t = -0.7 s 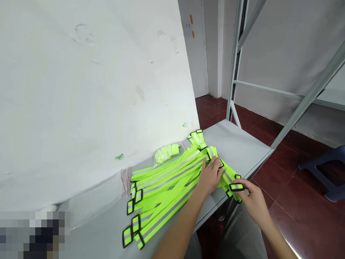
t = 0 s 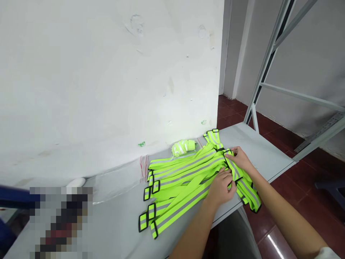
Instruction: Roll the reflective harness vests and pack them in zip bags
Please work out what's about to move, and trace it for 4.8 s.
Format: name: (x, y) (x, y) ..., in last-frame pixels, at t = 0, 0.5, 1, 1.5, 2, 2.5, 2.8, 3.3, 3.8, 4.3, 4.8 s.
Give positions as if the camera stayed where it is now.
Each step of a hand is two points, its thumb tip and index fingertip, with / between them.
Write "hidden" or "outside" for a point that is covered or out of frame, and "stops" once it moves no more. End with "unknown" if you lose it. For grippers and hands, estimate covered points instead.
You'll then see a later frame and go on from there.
neon yellow reflective harness vest: (204, 187) (194, 192) (202, 185) (196, 193) (194, 183) (183, 195) (182, 200) (183, 202) (191, 192) (166, 230) (145, 222)
left hand: (233, 183)/(235, 186) (222, 171)/(212, 157) (207, 174)/(206, 171) (220, 222)/(242, 213) (174, 179)/(189, 167) (136, 191)/(137, 184) (125, 202)/(103, 209) (217, 218)/(210, 188) (204, 196)/(205, 189) (166, 216)/(175, 190) (110, 213)/(127, 189)
right hand: (226, 154)/(230, 151) (217, 161)/(219, 157) (208, 176)/(211, 167) (206, 160)/(216, 165) (219, 168)/(220, 169) (214, 174)/(219, 178) (210, 176)/(214, 176) (206, 181)/(209, 177) (213, 201)/(197, 193) (178, 207)/(163, 203) (164, 185)/(157, 187)

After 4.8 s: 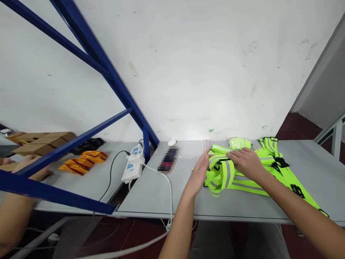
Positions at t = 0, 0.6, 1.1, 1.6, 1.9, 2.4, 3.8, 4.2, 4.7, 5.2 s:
neon yellow reflective harness vest: (220, 173) (215, 166) (213, 170) (217, 168) (223, 170) (224, 164) (227, 164) (231, 165) (228, 166) (226, 173)
left hand: (211, 156)/(212, 150) (221, 166)/(206, 146) (209, 157)/(217, 155) (220, 168)/(224, 160) (224, 173)/(229, 166) (215, 168)/(205, 148) unknown
right hand: (233, 158)/(227, 157) (220, 168)/(222, 161) (226, 158)/(214, 153) (226, 162)/(219, 147) (224, 176)/(222, 161) (223, 160)/(232, 158) (232, 192)/(239, 186) (236, 194)/(239, 188) (234, 196)/(236, 189) (233, 206)/(231, 183)

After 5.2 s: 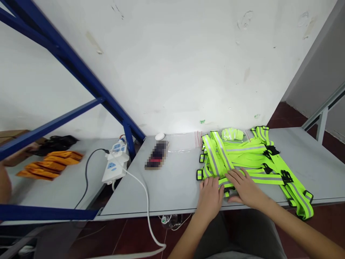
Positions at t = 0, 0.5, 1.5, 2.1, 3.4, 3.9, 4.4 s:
neon yellow reflective harness vest: (219, 165) (219, 167) (220, 170) (215, 163) (217, 179) (216, 178) (218, 184)
left hand: (221, 186)/(221, 179) (225, 191)/(223, 176) (215, 162)/(219, 168) (212, 164)/(209, 156) (208, 158)/(230, 160) (210, 164)/(223, 161) (214, 166)/(226, 160)
right hand: (227, 198)/(224, 175) (231, 190)/(227, 171) (230, 165)/(218, 159) (218, 166)/(214, 153) (219, 183)/(222, 174) (222, 197)/(221, 180) (229, 195)/(219, 186)

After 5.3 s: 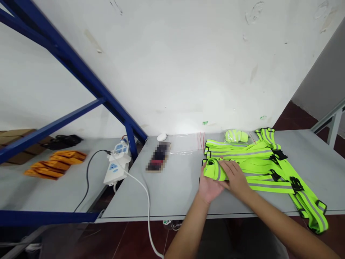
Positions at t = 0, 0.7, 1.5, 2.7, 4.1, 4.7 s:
neon yellow reflective harness vest: (217, 170) (224, 158) (221, 160) (221, 153) (224, 167) (222, 168)
left hand: (208, 162)/(221, 159) (217, 153)/(214, 143) (217, 162)/(214, 149) (217, 158)/(218, 157) (213, 178)/(205, 167) (205, 175)/(204, 171)
right hand: (219, 178)/(218, 162) (222, 156)/(215, 149) (215, 154)/(215, 149) (216, 160)/(216, 155) (226, 175)/(224, 166) (224, 174)/(222, 165)

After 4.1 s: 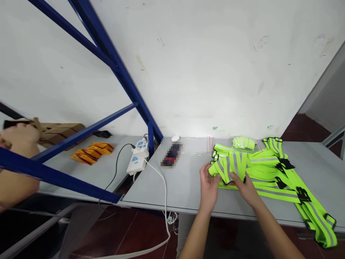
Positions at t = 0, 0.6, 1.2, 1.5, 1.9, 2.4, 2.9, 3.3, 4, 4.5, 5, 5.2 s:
neon yellow reflective harness vest: (229, 166) (227, 168) (223, 174) (223, 182) (221, 172) (211, 170) (212, 170) (212, 172) (211, 168) (219, 172) stops
left hand: (219, 174)/(212, 165) (212, 172)/(211, 169) (227, 174)/(221, 162) (220, 163)/(221, 163) (222, 164)/(217, 160) (206, 161)/(204, 160) (207, 165)/(209, 160) (207, 168)/(205, 162) (212, 170)/(210, 167) (207, 170)/(217, 165) (204, 174)/(199, 159) (215, 170)/(197, 156)
right hand: (231, 173)/(230, 167) (229, 173)/(228, 167) (224, 181)/(221, 175) (223, 173)/(220, 170) (221, 164)/(220, 169) (221, 166)/(221, 164) (222, 167)/(219, 165) (222, 161)/(220, 165) (216, 172)/(214, 165) (216, 173)/(216, 168) (218, 171)/(221, 164) (219, 171)/(222, 164)

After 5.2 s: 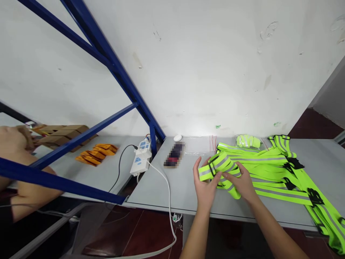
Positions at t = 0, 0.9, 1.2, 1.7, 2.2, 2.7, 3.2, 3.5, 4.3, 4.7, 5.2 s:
neon yellow reflective harness vest: (223, 171) (221, 176) (217, 176) (215, 172) (215, 167) (213, 171) (216, 173) (214, 169) (213, 170) (215, 167) (220, 159)
left hand: (220, 172)/(201, 157) (202, 178)/(210, 178) (203, 179)/(207, 174) (222, 175)/(213, 165) (214, 170)/(207, 160) (217, 169)/(213, 166) (213, 169)/(217, 166) (223, 171)/(216, 163) (211, 170)/(204, 161) (210, 171)/(207, 162) (209, 157)/(215, 152)
right hand: (224, 172)/(227, 165) (222, 170)/(225, 165) (218, 174)/(223, 171) (219, 173)/(219, 174) (218, 177)/(218, 172) (217, 177)/(216, 173) (225, 161)/(220, 167) (227, 159)/(221, 163) (223, 159)/(221, 156) (214, 167)/(219, 157) (224, 154)/(226, 148)

